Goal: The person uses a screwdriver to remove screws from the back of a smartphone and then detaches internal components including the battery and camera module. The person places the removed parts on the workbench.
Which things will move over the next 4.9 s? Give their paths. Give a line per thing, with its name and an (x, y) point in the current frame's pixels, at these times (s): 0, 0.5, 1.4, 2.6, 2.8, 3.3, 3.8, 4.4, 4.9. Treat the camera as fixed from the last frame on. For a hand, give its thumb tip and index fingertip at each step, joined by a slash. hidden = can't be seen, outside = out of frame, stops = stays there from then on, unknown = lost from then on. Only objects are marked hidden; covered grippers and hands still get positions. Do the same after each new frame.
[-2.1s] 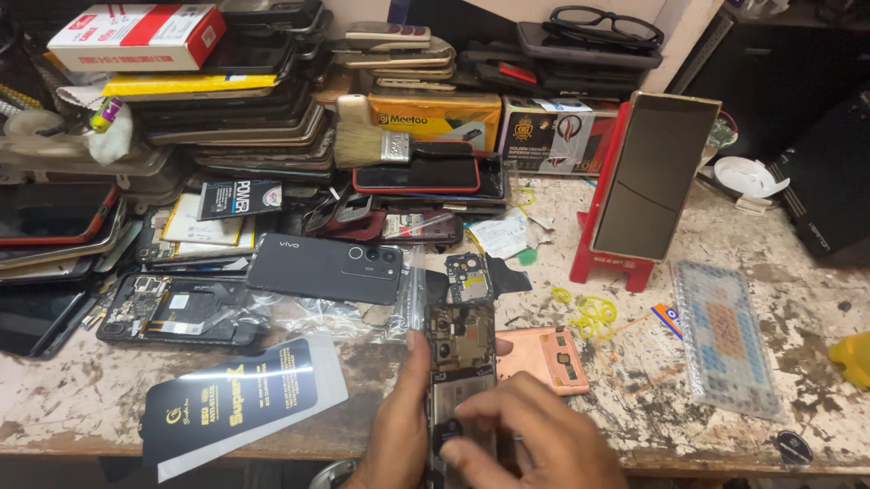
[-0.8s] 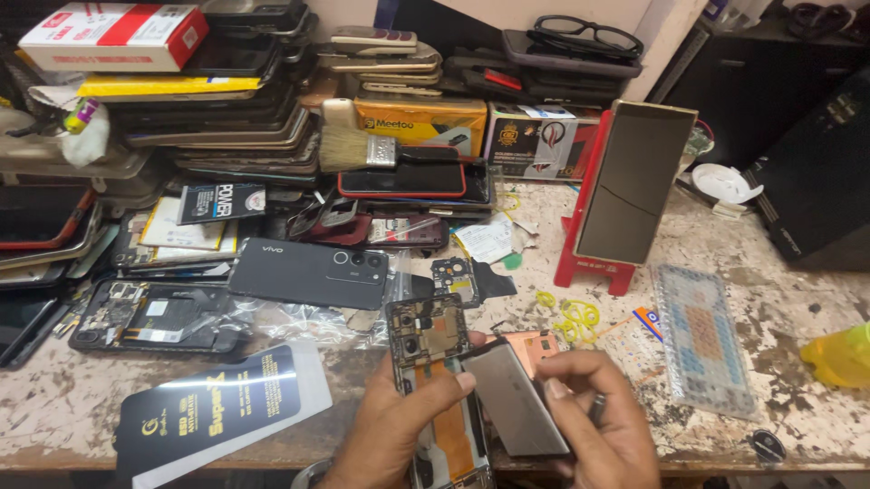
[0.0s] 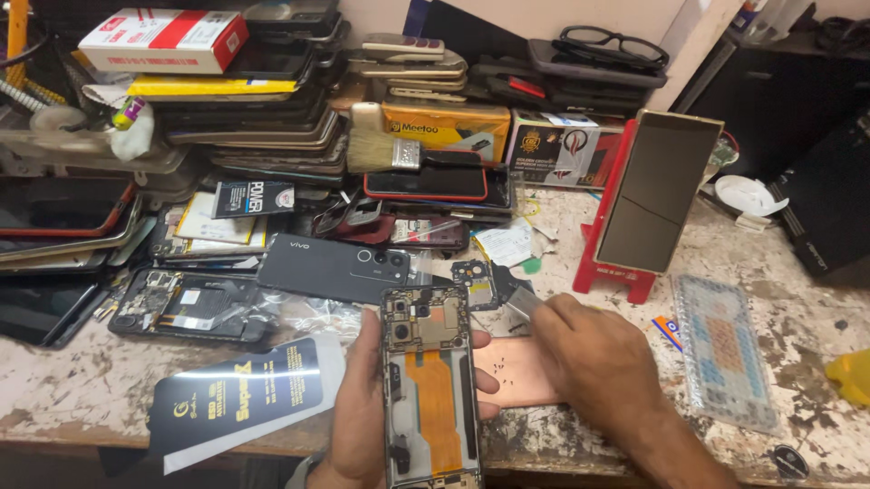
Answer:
opened smartphone chassis: (431, 390) (429, 389) (440, 398) (460, 419) (458, 415) (458, 417) (459, 423) (456, 421) (437, 399)
silver precision screwdriver: hidden hidden hidden (543, 402) (557, 403) (543, 419) (531, 434) (511, 459) (494, 481)
left hand: (365, 314)/(464, 313) (366, 316)/(464, 321) (386, 323)/(479, 334) (410, 359)/(481, 362) (410, 349)/(487, 366) (444, 387)/(465, 375) (422, 378)/(454, 377) (397, 356)/(461, 351) (362, 353)/(462, 346)
right hand: (542, 336)/(542, 322) (510, 334)/(526, 321) (531, 336)/(527, 319) (491, 393)/(488, 385) (501, 395)/(502, 387) (492, 424)/(488, 390) (480, 416)/(487, 400) (472, 436)/(474, 416) outside/(443, 454)

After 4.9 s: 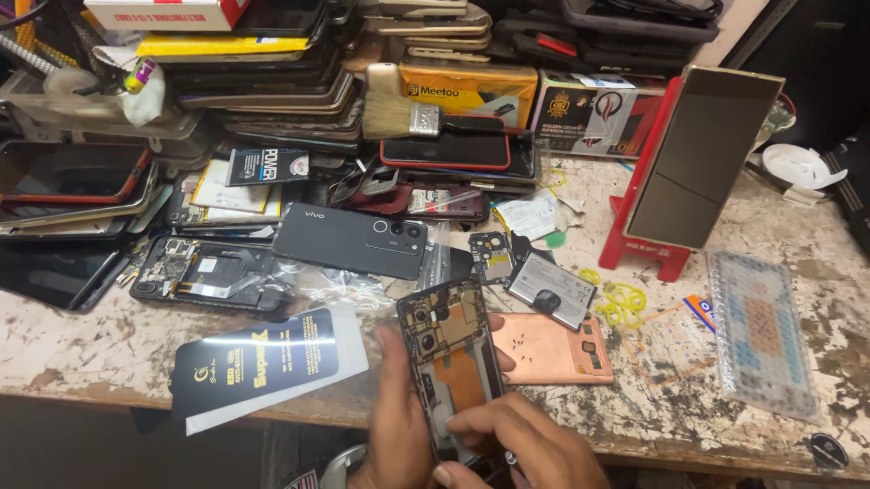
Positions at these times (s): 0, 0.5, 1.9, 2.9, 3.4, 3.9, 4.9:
opened smartphone chassis: (455, 378) (445, 366) (438, 365) (458, 379) (440, 368) (441, 369) (364, 385)
silver precision screwdriver: (513, 462) hidden (532, 474) (543, 474) (548, 474) (529, 466) (644, 333)
clear plastic film with black tabs: hidden hidden (452, 392) (476, 400) (456, 394) (452, 395) (573, 273)
left hand: (377, 328)/(483, 323) (360, 336)/(462, 314) (342, 350)/(455, 304) (401, 328)/(447, 320) (360, 312)/(464, 312) (361, 325)/(464, 318) (254, 356)/(363, 314)
right hand: (444, 468)/(460, 432) (454, 445)/(467, 453) (470, 432)/(484, 435) (507, 411)/(506, 390) (475, 470)/(483, 419) (477, 433)/(491, 436) (569, 314)/(576, 279)

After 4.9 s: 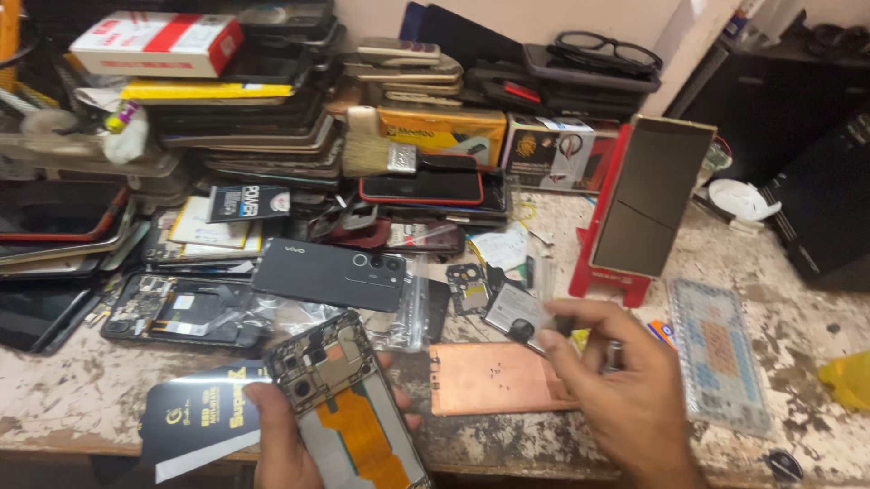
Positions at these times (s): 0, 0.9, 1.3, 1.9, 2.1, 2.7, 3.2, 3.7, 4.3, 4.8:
opened smartphone chassis: (351, 414) (399, 415) (423, 422) (427, 418) (421, 413) (419, 406) (415, 398) (412, 375) (420, 324) (434, 309)
silver precision screwdriver: (612, 356) hidden hidden (506, 422) (514, 431) (521, 457) (527, 477) (537, 464) (557, 433) (597, 434)
clear plastic film with black tabs: (546, 302) (407, 257) (407, 257) (407, 257) (407, 257) (407, 257) (407, 257) (407, 257) hidden hidden
left hand: (243, 386)/(350, 343) (305, 372)/(424, 354) (346, 371)/(438, 364) (363, 353)/(433, 360) (354, 345)/(444, 351) (349, 346)/(446, 355) (341, 337)/(452, 355) (322, 321)/(449, 316) (353, 317)/(457, 298) (366, 301)/(469, 285)
right hand: (545, 340)/(550, 307) (457, 319)/(454, 294) (435, 408)/(433, 381) (456, 413)/(457, 400) (461, 428)/(463, 417) (450, 467)/(440, 430) (475, 482)/(462, 464) (499, 466)/(488, 424) (531, 416)/(522, 391) (678, 417)/(676, 396)

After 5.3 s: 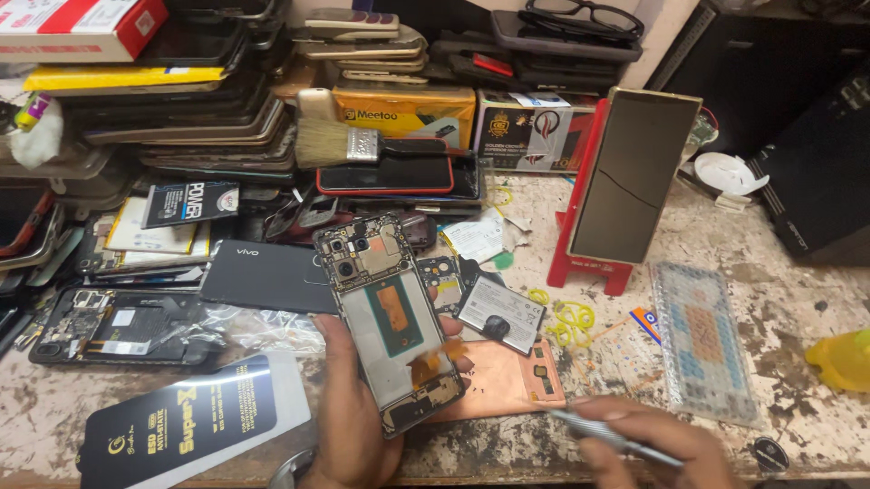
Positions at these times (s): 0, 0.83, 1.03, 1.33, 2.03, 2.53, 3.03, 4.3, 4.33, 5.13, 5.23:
opened smartphone chassis: (389, 319) (394, 320) (390, 317) (380, 320) (377, 329) (400, 338) (388, 333) (388, 330) (387, 330) (380, 330) (378, 332)
silver precision screwdriver: (614, 437) (500, 408) (513, 402) (504, 404) (511, 408) (519, 413) (507, 426) (510, 416) (510, 414) (526, 417) (561, 395)
left hand: (320, 317)/(420, 296) (334, 319)/(434, 307) (335, 325)/(424, 309) (328, 324)/(420, 311) (320, 320)/(412, 311) (349, 330)/(432, 328) (334, 325)/(431, 332) (337, 321)/(434, 335) (337, 322)/(435, 336) (322, 317)/(425, 322) (314, 320)/(413, 310)
right hand: (585, 434)/(606, 419) (509, 415)/(514, 392) (504, 432)/(510, 362) (508, 416)/(507, 383) (498, 416)/(506, 385) (500, 427)/(505, 390) (494, 439)/(502, 415) (492, 436)/(512, 394) (489, 435)/(515, 383) (511, 428)/(529, 401) (549, 396)/(554, 370)

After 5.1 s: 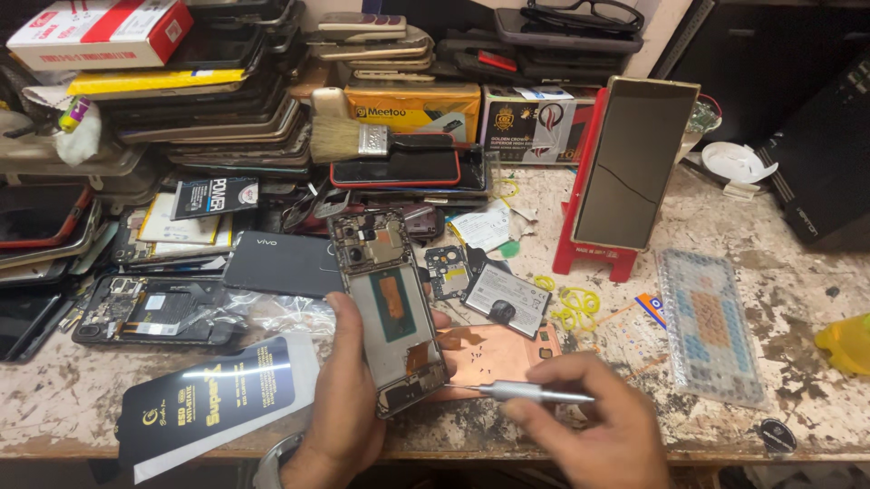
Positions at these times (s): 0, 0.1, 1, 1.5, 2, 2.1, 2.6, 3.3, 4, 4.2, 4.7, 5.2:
opened smartphone chassis: (387, 308) (385, 310) (378, 314) (363, 309) (343, 306) (346, 300) (368, 311) (366, 312) (372, 310) stops
silver precision screwdriver: (527, 393) (561, 372) (437, 387) (461, 365) (470, 353) (488, 347) (552, 373) (486, 378) (490, 370) stops
left hand: (333, 294)/(430, 303) (326, 298)/(419, 291) (324, 312)/(413, 307) (313, 306)/(401, 298) (285, 306)/(376, 285) (287, 303)/(380, 278) (310, 311)/(400, 290) (310, 308)/(399, 285) (319, 308)/(407, 301) (322, 303)/(412, 299) (324, 299)/(414, 299) (326, 295)/(419, 306)
right hand: (513, 403)/(529, 378) (549, 372)/(554, 348) (448, 410)/(438, 365) (457, 376)/(460, 324) (457, 356)/(454, 342) (469, 349)/(469, 339) (568, 362)/(566, 355) (488, 378)/(500, 368) (488, 376)/(491, 321) (472, 390)/(493, 320) (494, 388)/(495, 343) (493, 386)/(497, 346)

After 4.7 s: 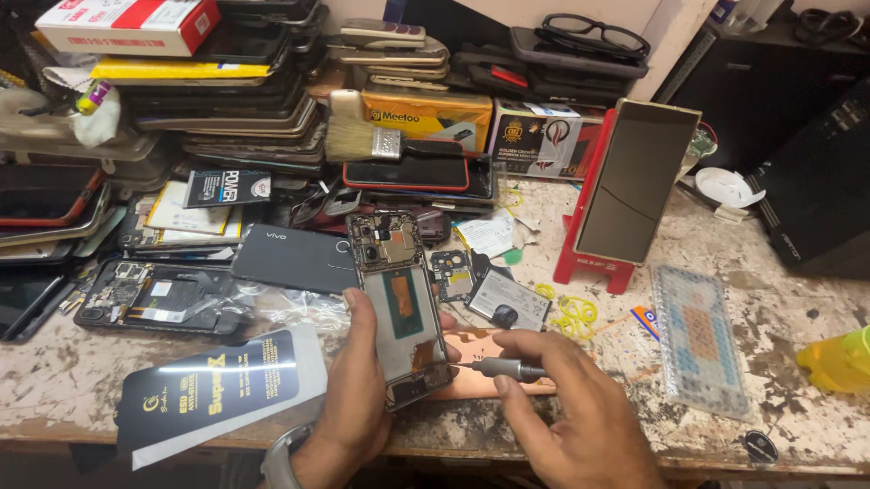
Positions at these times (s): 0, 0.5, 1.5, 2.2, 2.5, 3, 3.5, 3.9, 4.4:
opened smartphone chassis: (398, 307) (398, 307) (399, 307) (422, 324) (423, 322) (413, 313) (410, 309) stops
silver precision screwdriver: (508, 368) (511, 369) (511, 370) (522, 380) (546, 388) (496, 413) (487, 405) (494, 395) (500, 392)
left hand: (348, 292)/(432, 298) (350, 289)/(436, 306) (350, 293)/(432, 303) (384, 308)/(455, 324) (379, 300)/(451, 313) (346, 292)/(451, 297) (354, 295)/(439, 296) (357, 295)/(443, 304) (358, 291)/(441, 304)
right hand: (509, 388)/(511, 345) (508, 386)/(513, 347) (508, 385)/(515, 355) (513, 401)/(512, 362) (541, 404)/(549, 375) (505, 422)/(515, 409) (484, 421)/(491, 384) (492, 421)/(497, 374) (476, 422)/(505, 366)

